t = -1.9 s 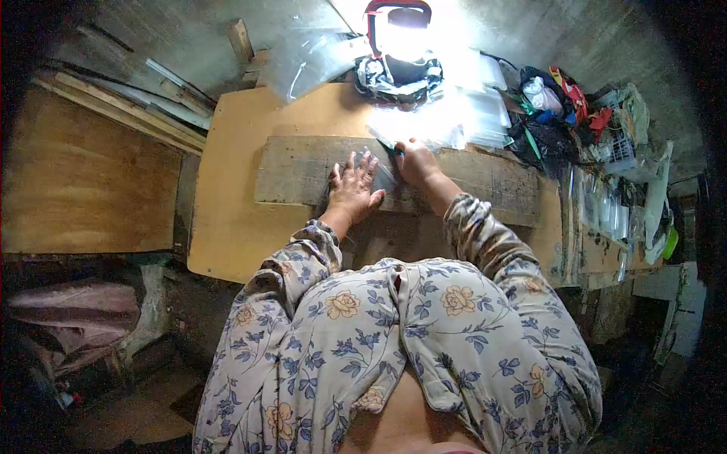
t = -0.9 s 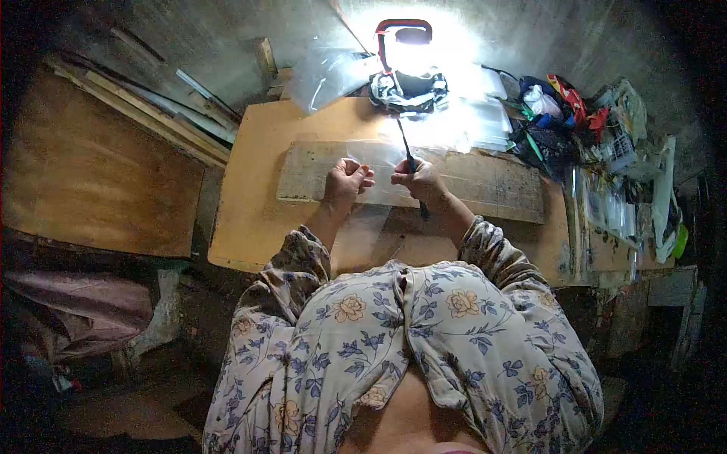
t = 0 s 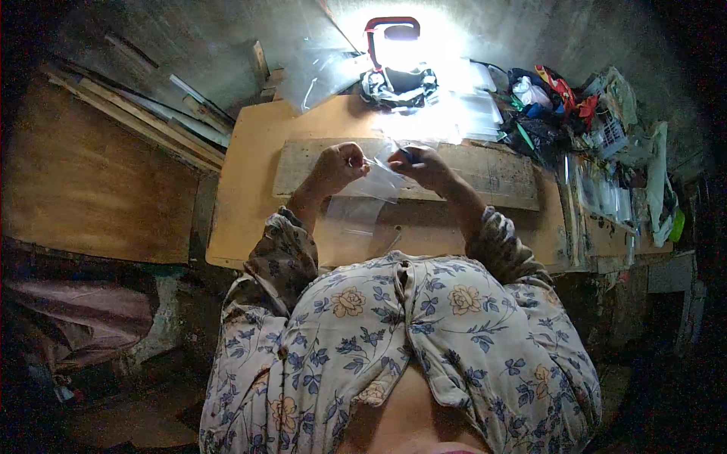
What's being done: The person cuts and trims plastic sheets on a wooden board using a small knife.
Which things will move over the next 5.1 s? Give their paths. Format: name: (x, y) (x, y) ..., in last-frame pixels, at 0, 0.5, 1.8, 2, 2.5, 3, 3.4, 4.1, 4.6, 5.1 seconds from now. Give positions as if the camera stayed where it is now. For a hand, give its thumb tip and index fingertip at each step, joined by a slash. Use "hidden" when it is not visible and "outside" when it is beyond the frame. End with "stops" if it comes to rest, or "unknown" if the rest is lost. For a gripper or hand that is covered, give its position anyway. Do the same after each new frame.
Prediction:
small knife with blue handle: (407, 155) (400, 146) (382, 168) (383, 165) (391, 162) (425, 202) (397, 191) (385, 165) (421, 137) (406, 159)
long clear plastic sheet: (370, 191) (384, 185) (359, 185) (359, 185) (365, 179) hidden hidden (352, 186) (356, 196) (371, 180)
small clear plastic piece: hidden hidden hidden hidden hidden hidden hidden (373, 157) (412, 149) (417, 148)
left hand: (366, 168)/(359, 165) (374, 182)/(376, 179) (347, 174)/(331, 168) (345, 172)/(329, 164) (375, 187)/(375, 168) unknown
right hand: (391, 167)/(394, 166) (386, 159)/(393, 161) (385, 171)/(378, 163) (385, 175)/(369, 160) (399, 171)/(383, 145) (428, 212)/(424, 197) (405, 195)/(399, 187) (373, 171)/(386, 154) (414, 143)/(425, 141) (388, 162)/(390, 162)

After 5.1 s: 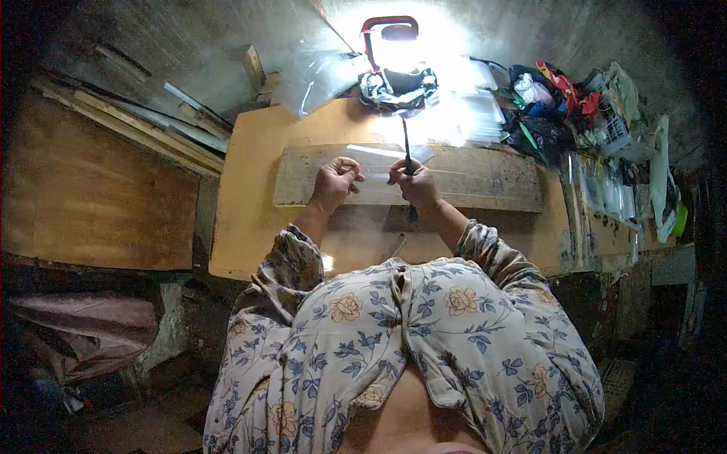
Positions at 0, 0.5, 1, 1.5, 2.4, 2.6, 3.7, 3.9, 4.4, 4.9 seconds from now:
small knife with blue handle: (409, 167) (409, 175) (396, 155) (402, 152) (403, 154) (399, 159) (390, 169) (401, 172) (437, 208) (417, 187)
long clear plastic sheet: (373, 190) (373, 202) (377, 191) (383, 197) (385, 196) (382, 194) (354, 194) (367, 189) (374, 188) (372, 185)
left hand: (357, 166)/(358, 167) (356, 167)/(356, 171) (369, 183)/(368, 169) (372, 183)/(372, 186) (372, 181)/(371, 187) (371, 181)/(366, 184) (383, 195)/(379, 192) (385, 200)/(382, 187) (389, 194)/(389, 172) (389, 193)/(387, 167)
right hand: (390, 171)/(392, 170) (394, 185)/(394, 182) (383, 168)/(389, 170) (392, 163)/(398, 165) (393, 165)/(397, 167) (390, 170)/(394, 171) (390, 173)/(373, 156) (412, 181)/(391, 156) (446, 219)/(439, 205) (424, 193)/(418, 183)

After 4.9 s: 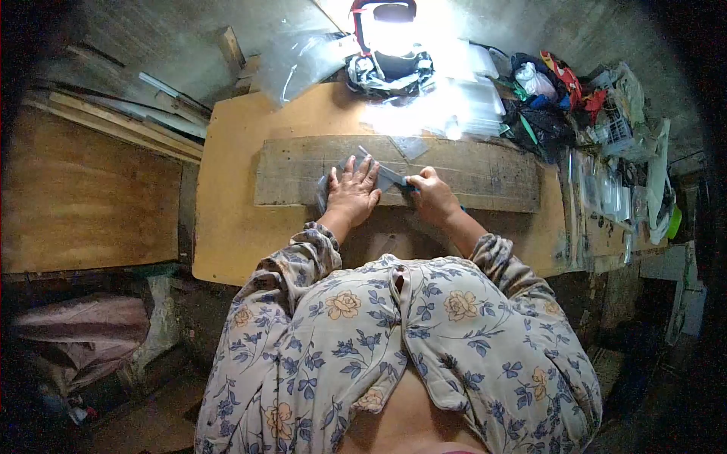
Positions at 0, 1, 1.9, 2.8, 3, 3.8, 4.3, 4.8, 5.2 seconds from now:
small knife with blue handle: (407, 185) (434, 121) (436, 152) (421, 157) (424, 152) (423, 160) (392, 165) (392, 193) (393, 175)
long clear plastic sheet: (359, 182) (343, 200) (375, 187) (391, 204) (397, 199) (397, 207) (375, 200) (361, 217) (365, 204)
small clear plastic piece: (410, 148) (429, 140) hidden hidden hidden hidden hidden hidden hidden
left hand: (377, 191)/(375, 162) (338, 179)/(331, 175) (362, 144)/(366, 138) (399, 174)/(398, 168) (394, 175)/(395, 163) (383, 190)/(382, 195) (367, 179)/(361, 180) (349, 195)/(330, 191) (386, 212)/(383, 201)
right hand: (415, 191)/(409, 180) (421, 134)/(440, 112) (410, 152)/(406, 149) (410, 174)/(420, 167) (414, 170)/(418, 169) (414, 175)/(418, 175) (392, 173)/(396, 172) (398, 199)/(383, 186) (396, 183)/(371, 160)

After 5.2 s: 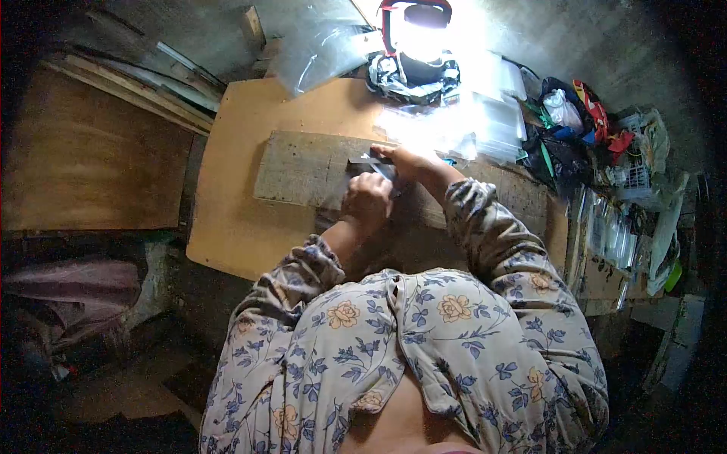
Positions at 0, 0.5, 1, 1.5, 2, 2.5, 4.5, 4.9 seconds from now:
small knife with blue handle: (395, 162) (437, 191) (430, 204) (414, 181) (410, 152) (395, 171) hidden hidden
long clear plastic sheet: (365, 187) (366, 184) (367, 180) (368, 176) (343, 197) (362, 186) (491, 181) (492, 198)
small clear plastic piece: hidden hidden hidden hidden (384, 161) (471, 149) hidden hidden
right hand: (397, 170)/(375, 144) (437, 210)/(436, 180) (437, 215)/(431, 199) (420, 190)/(419, 182) (393, 164)/(410, 142) (376, 175)/(377, 171) (690, 170)/(687, 178) unknown

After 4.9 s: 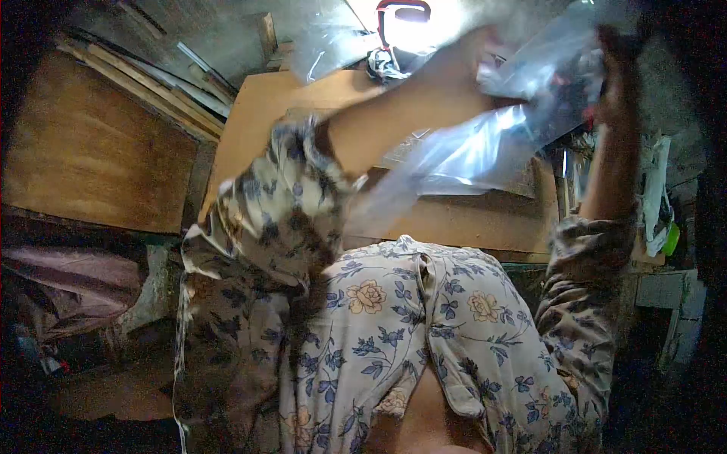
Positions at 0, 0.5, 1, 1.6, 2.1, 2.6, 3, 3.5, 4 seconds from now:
small knife with blue handle: hidden hidden hidden (461, 129) (500, 107) (495, 114) (496, 125) (485, 131) (488, 134)
long clear plastic sheet: (483, 142) (399, 154) (536, 150) (453, 180) (464, 160) (459, 148) (451, 153) (445, 162) (443, 164)
left hand: (519, 121)/(504, 60) (382, 133)/(382, 135) (482, 55)/(494, 38) (371, 144)/(365, 137) (436, 110)/(437, 111) (437, 113)/(433, 103) (437, 119)/(415, 104) (426, 127)/(402, 113) (412, 123)/(413, 130)
right hand: (601, 42)/(599, 43) (613, 70)/(608, 65) (621, 79)/(618, 71) (446, 138)/(455, 128) (476, 114)/(482, 101) (471, 125)/(473, 105) (475, 121)/(481, 120) (463, 136)/(459, 129) (466, 132)/(461, 126)

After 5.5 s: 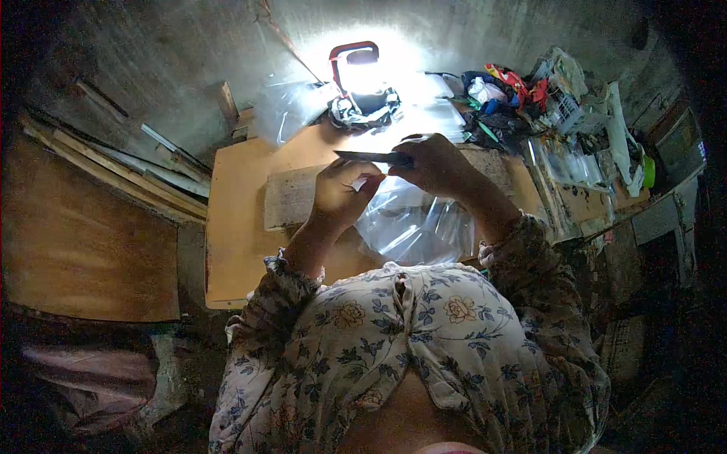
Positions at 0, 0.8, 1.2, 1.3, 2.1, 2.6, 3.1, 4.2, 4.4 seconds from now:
small knife with blue handle: (394, 159) (335, 117) (361, 183) (359, 186) (344, 179) (328, 184) (334, 185) (347, 202) (354, 199)
long clear plastic sheet: (411, 218) (346, 198) (336, 226) (334, 229) (326, 220) (320, 212) (322, 213) (337, 209) (332, 208)
left hand: (380, 178)/(377, 175) (297, 193)/(305, 183) (296, 208)/(313, 204) (304, 206)/(318, 205) (311, 193)/(311, 200) (307, 193)/(296, 191) (331, 206)/(325, 199) (332, 207)/(330, 183) (332, 207)/(330, 182)
right hand: (395, 174)/(398, 162) (334, 139)/(346, 131) (346, 193)/(347, 190) (346, 196)/(347, 193) (334, 184)/(341, 187) (333, 186)/(333, 184) (340, 188)/(319, 176) (357, 212)/(352, 200) (358, 205)/(355, 198)

